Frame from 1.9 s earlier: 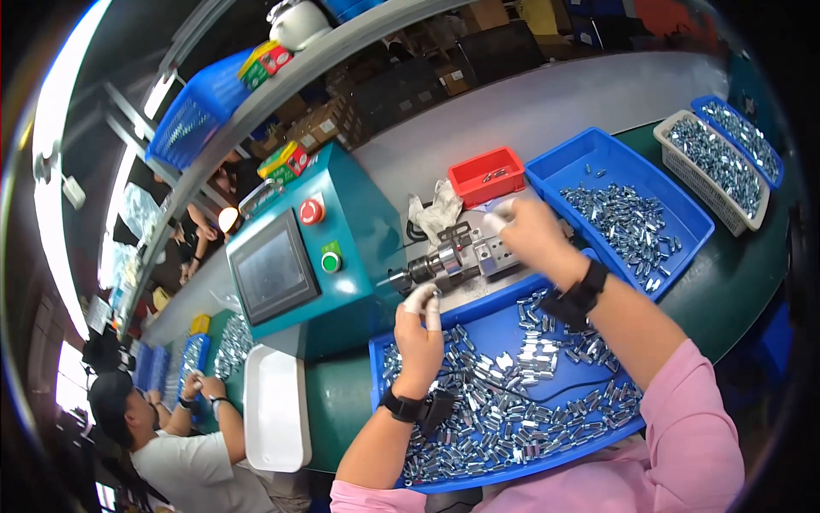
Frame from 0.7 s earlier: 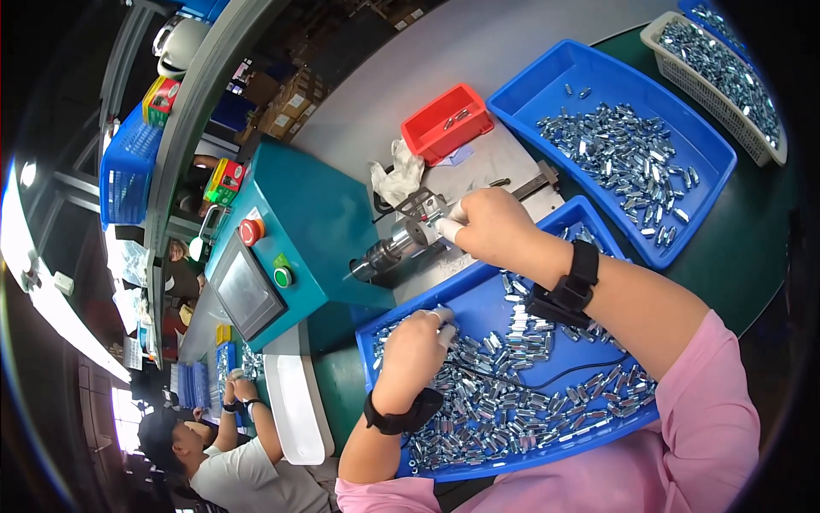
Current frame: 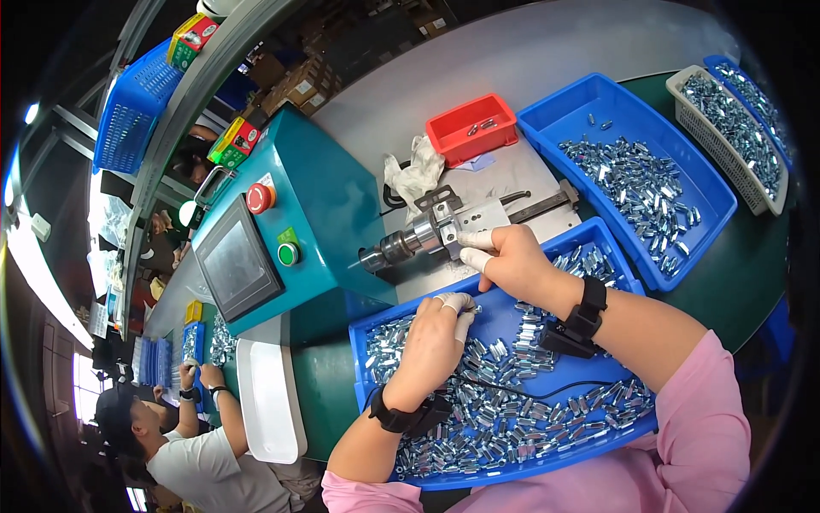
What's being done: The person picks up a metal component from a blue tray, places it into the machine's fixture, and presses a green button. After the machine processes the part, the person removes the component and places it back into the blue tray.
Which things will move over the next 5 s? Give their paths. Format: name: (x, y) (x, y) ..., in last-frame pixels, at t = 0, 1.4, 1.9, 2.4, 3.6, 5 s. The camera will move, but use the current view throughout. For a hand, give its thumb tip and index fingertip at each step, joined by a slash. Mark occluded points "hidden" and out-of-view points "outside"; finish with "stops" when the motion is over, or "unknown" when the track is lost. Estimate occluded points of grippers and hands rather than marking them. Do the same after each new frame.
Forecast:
sliding metal fixture block: (474, 226) (490, 219) (480, 220) (469, 219) (474, 223) (494, 217)
small silver metal component: (473, 308) (432, 274) (456, 223) (443, 221) (446, 219) hidden
small silver metal component: hidden hidden hidden hidden (475, 301) (449, 288)
left hand: (471, 317)/(469, 304) (432, 289)/(425, 274) (452, 236)/(446, 222) (450, 232)/(440, 222) (476, 311)/(467, 298) (448, 292)/(443, 279)
right hand: (463, 254)/(458, 245) (549, 157)/(562, 154) (483, 188)/(481, 179) (476, 201)/(477, 201) (469, 256)/(461, 240) (558, 155)/(577, 153)

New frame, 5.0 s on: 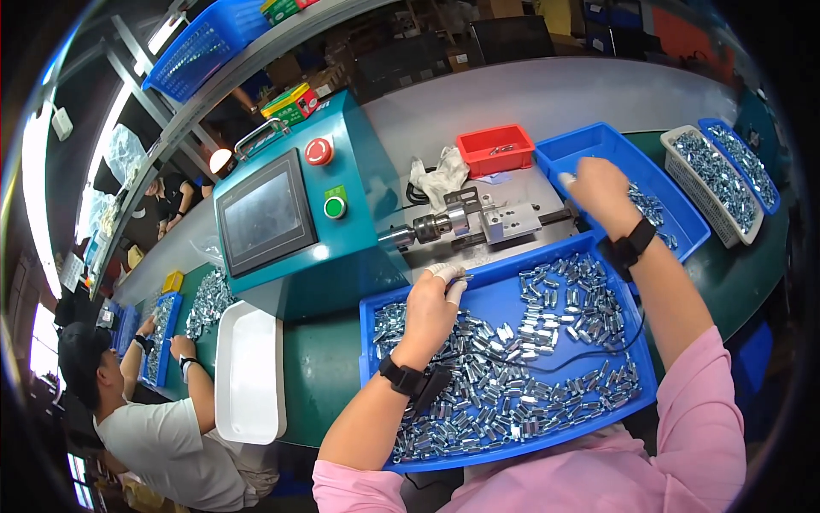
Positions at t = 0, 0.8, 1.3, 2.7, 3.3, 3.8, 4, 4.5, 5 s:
sliding metal fixture block: (511, 222) (503, 220) (497, 220) (502, 218) (499, 220) (499, 217) (491, 225) (506, 221) (506, 221)
small silver metal component: (464, 278) (477, 213) (477, 212) (474, 216) (474, 216) (474, 216) (474, 216) hidden hidden
small silver metal component: hidden hidden hidden hidden (484, 304) (486, 305) (475, 298) (476, 290) (474, 282)
left hand: (461, 283)/(458, 270) (475, 216)/(472, 207) (472, 217)/(466, 208) (457, 323)/(454, 313) (486, 311)/(479, 304) (488, 313)/(484, 293) (478, 307)/(474, 286) (477, 298)/(471, 277) (474, 287)/(473, 274)
right hand: (567, 182)/(582, 183) (501, 194)/(498, 193) (495, 210)/(492, 206) (485, 233)/(488, 240) (485, 251)/(478, 241) (487, 243)/(482, 236) (491, 226)/(489, 223) (537, 180)/(551, 181) (500, 203)/(511, 185)

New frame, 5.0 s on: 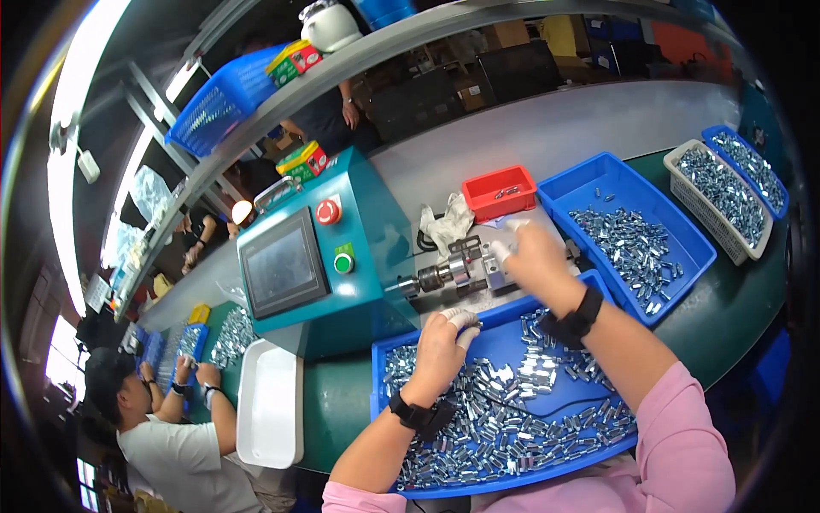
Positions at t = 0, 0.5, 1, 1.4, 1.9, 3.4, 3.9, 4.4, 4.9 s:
small silver metal component: (475, 324) (475, 260) (482, 256) (481, 256) (472, 263) hidden hidden hidden hidden
small silver metal component: hidden hidden hidden hidden hidden hidden hidden (490, 319) (483, 261)
left hand: (475, 329)/(473, 317) (472, 268)/(468, 258) (479, 261)/(472, 253) (469, 259)/(463, 249) (478, 373)/(474, 362) (488, 341)/(484, 331) (496, 337)/(495, 323) (489, 327)/(490, 313) (478, 268)/(478, 258)
right hand: (498, 248)/(510, 228) (504, 243)/(512, 220) (502, 251)/(509, 231) (501, 255)/(505, 239) (486, 281)/(488, 283) (487, 252)/(510, 243) (613, 204)/(629, 196) (519, 238)/(524, 235) (508, 244)/(510, 238)

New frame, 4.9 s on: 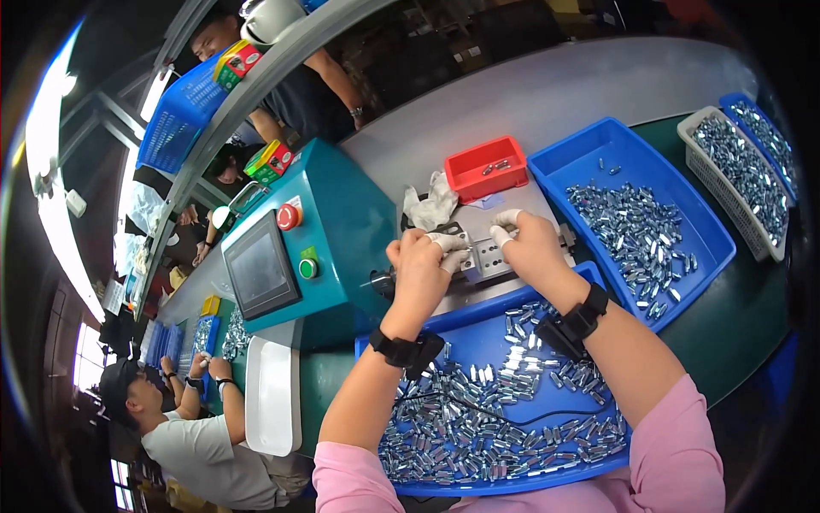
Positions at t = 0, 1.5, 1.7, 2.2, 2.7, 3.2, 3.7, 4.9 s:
sliding metal fixture block: (487, 258) (469, 259) (468, 263) (485, 259) (485, 259) (483, 258) (473, 257) (476, 259)
small silver metal component: (466, 248) (450, 252) (450, 252) hidden hidden hidden hidden hidden
small silver metal component: hidden (469, 334) (466, 328) (469, 322) (462, 327) (464, 246) (460, 244) (449, 253)
left hand: (460, 256)/(460, 245) (468, 341)/(469, 322) (465, 334)/(466, 317) (471, 327)/(471, 313) (461, 331)/(462, 319) (458, 255)/(458, 244) (458, 251)/(457, 246) (461, 347)/(458, 334)
right hand: (493, 228)/(497, 220) (471, 284)/(467, 267) (476, 268)/(476, 259) (480, 222)/(508, 217) (524, 206)/(541, 191) (488, 245)/(492, 227) (478, 258)/(480, 246) (464, 304)/(460, 271)

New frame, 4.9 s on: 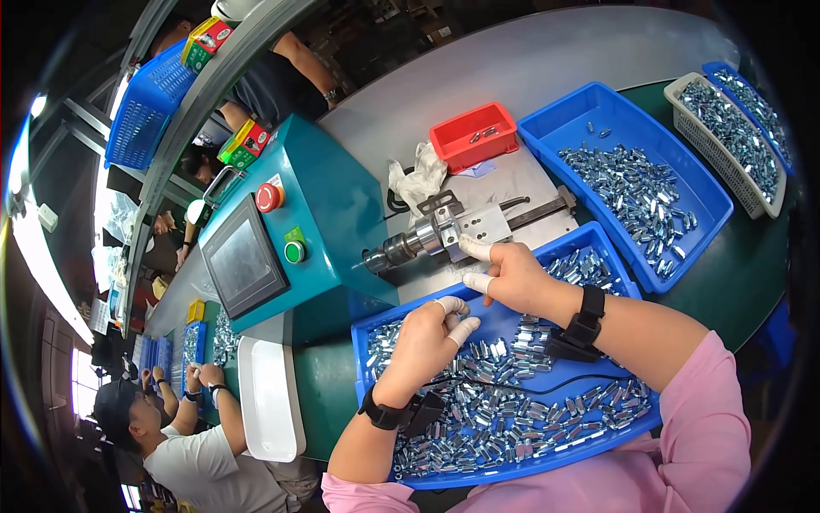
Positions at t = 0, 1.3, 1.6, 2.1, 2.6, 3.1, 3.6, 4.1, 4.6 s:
small silver metal component: (465, 315) (446, 288) (460, 245) (461, 216) (448, 224) (448, 224) (448, 224) (467, 213) hidden
small silver metal component: hidden hidden hidden hidden hidden (476, 314) (481, 314) (466, 308) (459, 302)
left hand: (468, 325)/(462, 311) (446, 289)/(443, 275) (451, 256)/(451, 243) (457, 222)/(450, 207) (455, 344)/(450, 335) (479, 325)/(472, 313) (481, 322)/(474, 309) (471, 314)/(463, 302) (469, 305)/(458, 291)
right hand: (467, 277)/(459, 243) (498, 196)/(508, 169) (482, 219)/(485, 190) (482, 209)/(487, 187) (467, 252)/(468, 247) (478, 262)/(461, 243) (476, 266)/(461, 244) (468, 228)/(477, 228) (563, 159)/(583, 153)

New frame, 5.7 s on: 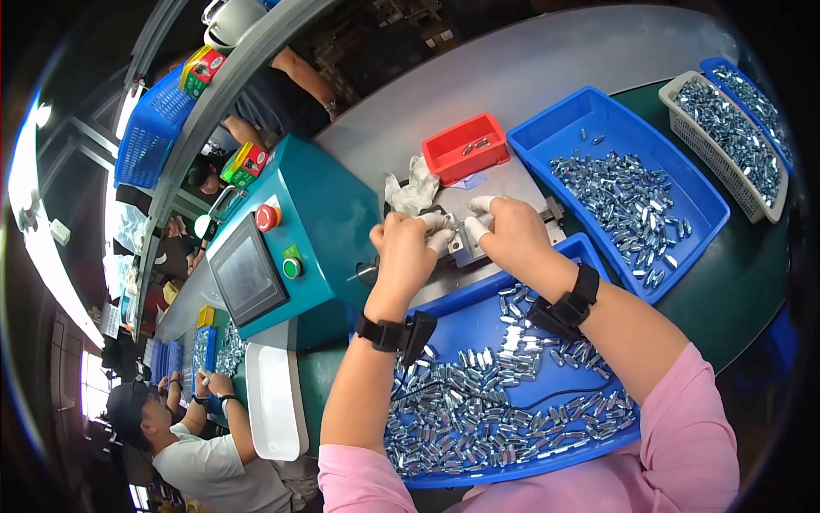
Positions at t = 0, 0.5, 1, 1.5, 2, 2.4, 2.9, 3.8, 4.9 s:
sliding metal fixture block: (468, 242) (459, 255) (435, 269) (440, 258) (440, 262) (447, 263) (447, 263) (464, 240) (493, 234)
small silver metal component: (452, 227) (431, 247) (431, 247) (431, 247) (431, 247) hidden hidden hidden hidden
small silver metal component: hidden hidden hidden (479, 331) (474, 326) (484, 326) (472, 316) (442, 232) hidden
left hand: (443, 237)/(444, 224) (487, 349)/(478, 340) (486, 346)/(487, 335) (478, 340)/(477, 326) (472, 333)/(467, 320) (483, 334)/(479, 322) (471, 324)/(468, 314) (434, 242)/(431, 233) (449, 261)/(452, 220)
right hand: (473, 220)/(475, 202) (480, 230)/(483, 225) (474, 252)/(469, 241) (467, 278)/(457, 253) (467, 258)/(463, 243) (452, 234)/(482, 224) (574, 177)/(593, 167) (463, 220)/(467, 204) (422, 316)/(413, 285)

